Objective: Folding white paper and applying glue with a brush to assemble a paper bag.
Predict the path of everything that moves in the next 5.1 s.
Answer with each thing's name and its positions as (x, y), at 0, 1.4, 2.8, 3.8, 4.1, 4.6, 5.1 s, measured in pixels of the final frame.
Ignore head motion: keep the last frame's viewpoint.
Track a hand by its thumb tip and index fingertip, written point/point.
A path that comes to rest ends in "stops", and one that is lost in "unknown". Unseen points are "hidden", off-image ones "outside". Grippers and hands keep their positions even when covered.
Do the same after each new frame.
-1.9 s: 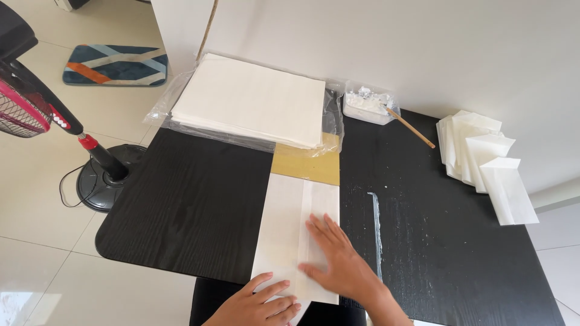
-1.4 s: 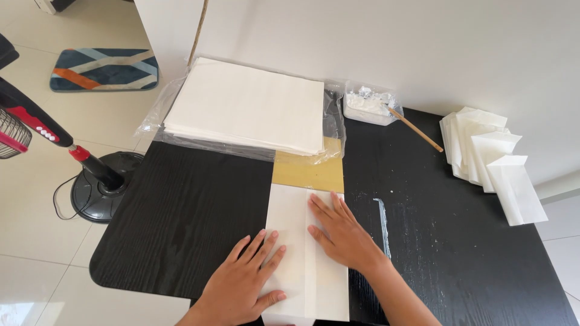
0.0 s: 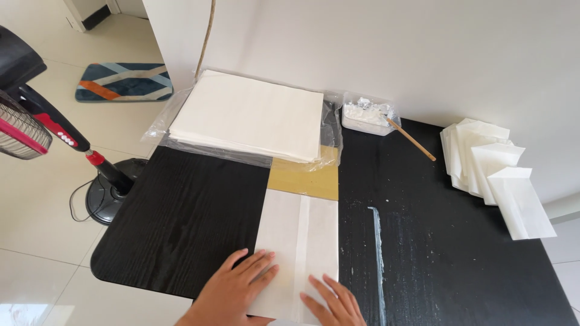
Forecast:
left hand: (274, 321)/(277, 268) (271, 282)/(288, 266) (278, 259)/(284, 244) (274, 268)/(297, 263) (281, 269)/(299, 260) (279, 271)/(297, 258) (279, 278)/(290, 258)
right hand: outside/(301, 294) (322, 294)/(321, 268) (302, 260)/(298, 252) (319, 281)/(318, 267) (318, 283)/(316, 266) (309, 287)/(312, 256) (298, 286)/(304, 253)

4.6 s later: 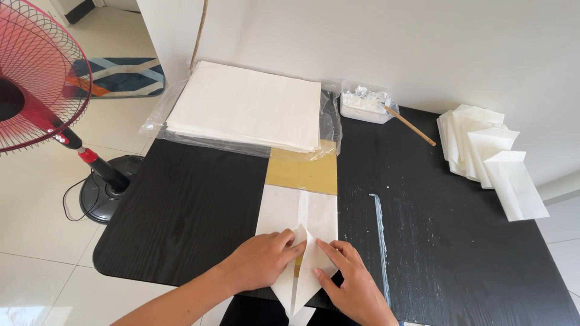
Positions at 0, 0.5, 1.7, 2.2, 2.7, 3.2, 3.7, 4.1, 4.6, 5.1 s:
white paper bag being folded: (297, 245) (299, 243) (299, 243) (298, 244) (299, 243) (300, 232) stops
left hand: (285, 257)/(303, 245) (287, 264)/(296, 245) (289, 284)/(297, 233) (273, 278)/(281, 239) (289, 307)/(293, 228) (292, 294)/(296, 215) (294, 302)/(296, 214) (288, 301)/(301, 211) (296, 298)/(294, 216) (284, 276)/(286, 223)
right hand: (317, 271)/(318, 242) (306, 271)/(309, 239) (293, 279)/(302, 228) (322, 279)/(320, 253) (296, 306)/(305, 232) (295, 296)/(306, 218) (294, 303)/(305, 216) (298, 304)/(303, 211) (294, 301)/(312, 221) (312, 276)/(320, 232)

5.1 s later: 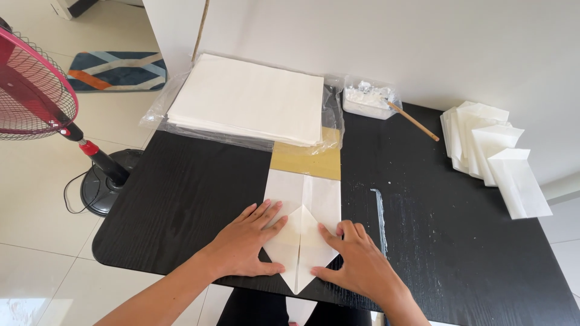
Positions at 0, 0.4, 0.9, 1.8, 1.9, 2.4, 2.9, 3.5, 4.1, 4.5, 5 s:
left hand: (284, 270)/(287, 217) (295, 258)/(286, 212) (291, 224)/(289, 230) (298, 232)/(298, 232) (298, 235)/(299, 237) (297, 249)/(298, 249) (292, 289)/(302, 245) (289, 301)/(304, 262) (292, 303)/(298, 266) (292, 294)/(298, 267) (284, 293)/(291, 286)
right hand: (312, 271)/(321, 227) (311, 240)/(317, 214) (314, 232)/(321, 236) (312, 236)/(320, 241) (311, 240)/(320, 242) (312, 246)/(309, 247) (318, 264)/(303, 250) (304, 303)/(301, 263) (301, 296)/(293, 275) (304, 295)/(299, 279) (309, 297)/(305, 287)

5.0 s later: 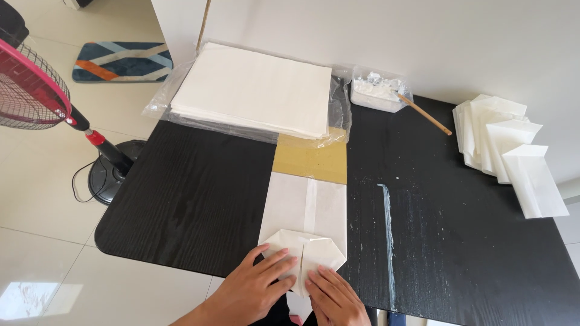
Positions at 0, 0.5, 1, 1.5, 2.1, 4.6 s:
white paper bag being folded: (304, 230) (304, 231) (304, 230) (306, 224) (309, 219) (306, 219)
wooden glue brush: (424, 114) (424, 114) (424, 114) (424, 114) (424, 114) (453, 98)
left hand: (284, 288)/(292, 281) outside/(298, 280) (293, 263)/(299, 239) (305, 250)/(294, 241) (293, 256)/(286, 249) (294, 225)/(282, 222)
right hand: (310, 294)/(305, 283) (314, 289)/(309, 284) (314, 271)/(314, 257) (312, 267)/(315, 236) (320, 264)/(318, 230) (460, 100)/(451, 100)

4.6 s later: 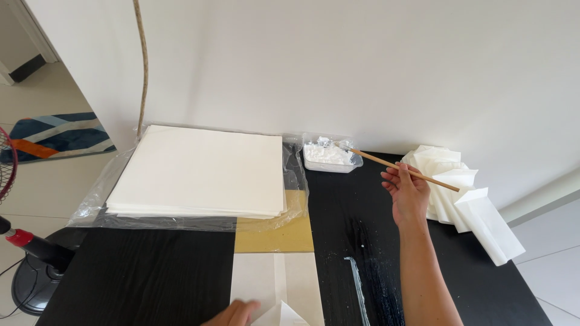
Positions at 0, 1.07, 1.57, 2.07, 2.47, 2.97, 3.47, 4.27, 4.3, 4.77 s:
white paper bag being folded: (276, 303) (280, 289) (281, 302) (279, 317) stops
wooden glue brush: (397, 168) (381, 151) (419, 173) (367, 242) (339, 254) (349, 257) (355, 258) (352, 257) (349, 258) (363, 256)
left hand: (264, 317)/(251, 311) (276, 314)/(265, 314) (270, 322)/(253, 318) (266, 313)/(265, 314) (267, 311)/(270, 314) stops
right hand: (404, 164)/(397, 164) (378, 151)/(375, 149) (437, 164)/(420, 170) (348, 260)/(348, 253) (322, 274)/(320, 269) (329, 276)/(327, 271) (331, 269)/(330, 263) (333, 275)/(332, 270) (330, 276)/(329, 272) (341, 271)/(340, 267)

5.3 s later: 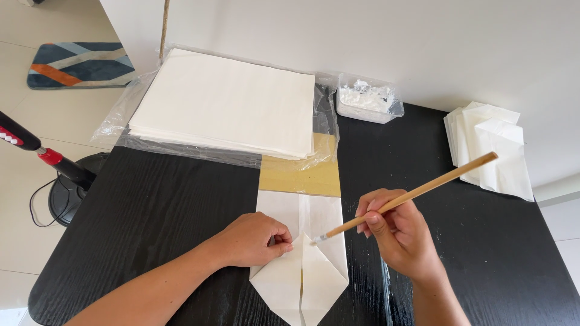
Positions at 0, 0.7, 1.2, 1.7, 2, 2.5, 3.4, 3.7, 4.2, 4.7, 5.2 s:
wooden glue brush: (405, 198) (389, 198) (403, 197) (384, 201) (386, 202) (387, 208) (398, 206) (385, 208) (382, 200) (378, 205) (378, 208)
left hand: (289, 248)/(287, 251) (288, 249)/(287, 251) (288, 248)/(287, 252) (289, 248)/(287, 251) (289, 248)/(286, 252) (285, 264)/(295, 236) (281, 266)/(294, 223) (280, 266)/(295, 208) (272, 271)/(294, 212) (273, 272)/(294, 211) (274, 272)/(292, 207)
right hand: (371, 213)/(371, 211) (362, 217)/(360, 213) (372, 216)/(372, 212) (358, 222)/(356, 217) (360, 222)/(359, 218) (354, 222)/(353, 219) (361, 216)/(362, 214) (350, 219)/(350, 216) (348, 219)/(354, 215) (337, 231)/(341, 216) (335, 231)/(340, 222)

